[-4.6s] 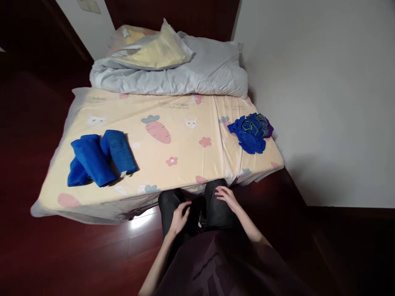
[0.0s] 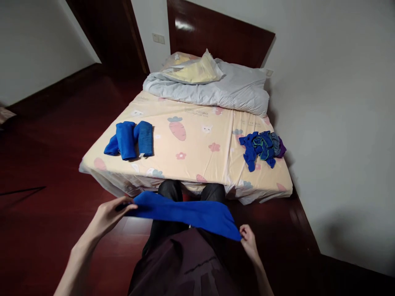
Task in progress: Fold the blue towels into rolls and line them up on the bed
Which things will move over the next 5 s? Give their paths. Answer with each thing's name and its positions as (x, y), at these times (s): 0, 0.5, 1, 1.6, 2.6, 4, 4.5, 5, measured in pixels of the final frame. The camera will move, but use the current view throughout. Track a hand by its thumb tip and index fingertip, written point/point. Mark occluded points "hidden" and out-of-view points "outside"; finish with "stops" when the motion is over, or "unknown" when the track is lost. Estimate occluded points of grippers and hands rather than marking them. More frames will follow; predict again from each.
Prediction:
royal blue towel: (188, 214) (181, 218) (175, 213) (186, 189) (186, 203) (200, 158) (200, 161) (198, 161)
left hand: (137, 205)/(133, 204) (116, 226)/(118, 226) (111, 199)/(112, 200) (104, 171)/(114, 169) (100, 173)/(100, 174) (153, 168)/(156, 166) (151, 168)/(155, 169) (142, 157)/(148, 158)
right hand: (239, 238)/(240, 233) (221, 234)/(228, 237) (221, 240)/(226, 237) (258, 201)/(257, 203) (271, 199)/(269, 201) (240, 177)/(236, 175) (243, 181)/(239, 180) (238, 183)/(233, 178)

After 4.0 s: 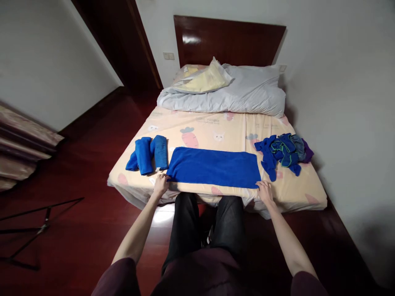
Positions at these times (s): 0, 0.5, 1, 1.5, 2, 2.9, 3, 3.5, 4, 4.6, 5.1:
left hand: (168, 181)/(171, 179) (166, 182)/(170, 182) (157, 171)/(163, 171) (171, 157)/(171, 154) (176, 151)/(175, 150) (194, 161)/(193, 154) (188, 159)/(185, 152) (184, 156)/(179, 150) (179, 174)/(174, 167) (174, 181)/(169, 174) (166, 189)/(168, 185)
right hand: (259, 188)/(254, 186) (263, 193)/(257, 191) (257, 194)/(251, 189) (255, 163)/(256, 160) (252, 155)/(252, 155) (216, 164)/(215, 158) (226, 162)/(226, 156) (245, 159)/(249, 155) (249, 180)/(253, 173) stops

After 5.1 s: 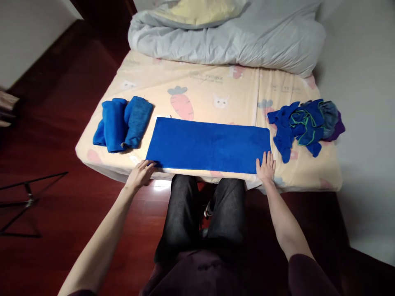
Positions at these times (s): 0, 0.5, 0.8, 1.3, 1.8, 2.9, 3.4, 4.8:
royal blue towel: (210, 146) (210, 146) (210, 146) (210, 146) (211, 145) (206, 143) (198, 127) (209, 218)
left hand: (153, 170)/(157, 165) (150, 167)/(154, 167) (148, 170)/(154, 167) (185, 182)/(186, 178) (210, 172)/(211, 169) (185, 162)/(182, 171) (77, 76)/(97, 82) (137, 205)/(140, 190)
right hand: (258, 160)/(266, 153) (258, 160)/(265, 152) (258, 160)/(265, 152) (241, 155)/(239, 150) (210, 127)/(210, 122) (219, 100)/(224, 101) (289, 98)/(292, 78) (285, 226)/(282, 206)

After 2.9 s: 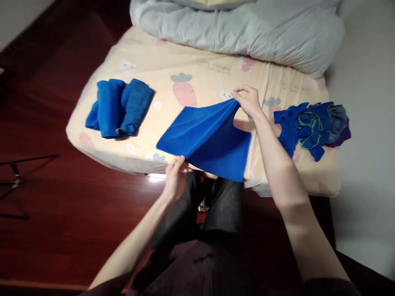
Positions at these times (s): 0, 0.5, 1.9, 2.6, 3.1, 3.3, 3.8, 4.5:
royal blue towel: (209, 136) (206, 113) (208, 214) (217, 110) (211, 134) (211, 135) (210, 140) (210, 141)
left hand: (185, 154)/(181, 164) (49, 22)/(82, 41) (129, 199)/(133, 182) (167, 113)/(166, 107) (182, 154)/(177, 150) (180, 154)/(177, 150) (183, 165)/(177, 160) (187, 126)/(186, 122)
right hand: (228, 90)/(232, 93) (327, 88)/(327, 66) (293, 236)/(288, 212) (256, 135)/(261, 128) (233, 162)/(237, 162) (235, 163)/(240, 163) (231, 173)/(238, 170) (232, 137)/(235, 135)

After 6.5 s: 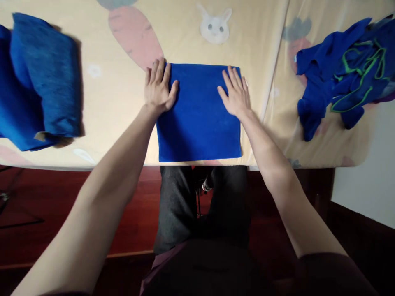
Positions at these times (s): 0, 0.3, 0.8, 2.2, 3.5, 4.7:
royal blue towel: (199, 112) (199, 112) (199, 112) (201, 114) (203, 120) (203, 123)
left hand: (187, 86)/(176, 69) (193, 119)/(185, 99) (186, 158)/(176, 135) (164, 166)/(170, 159) (162, 162)/(167, 159) (162, 159)/(160, 158)
right hand: (213, 94)/(214, 75) (210, 114)/(212, 96) (223, 146)/(228, 126) (242, 168)/(237, 160) (243, 163)/(237, 156) (244, 158)/(241, 157)

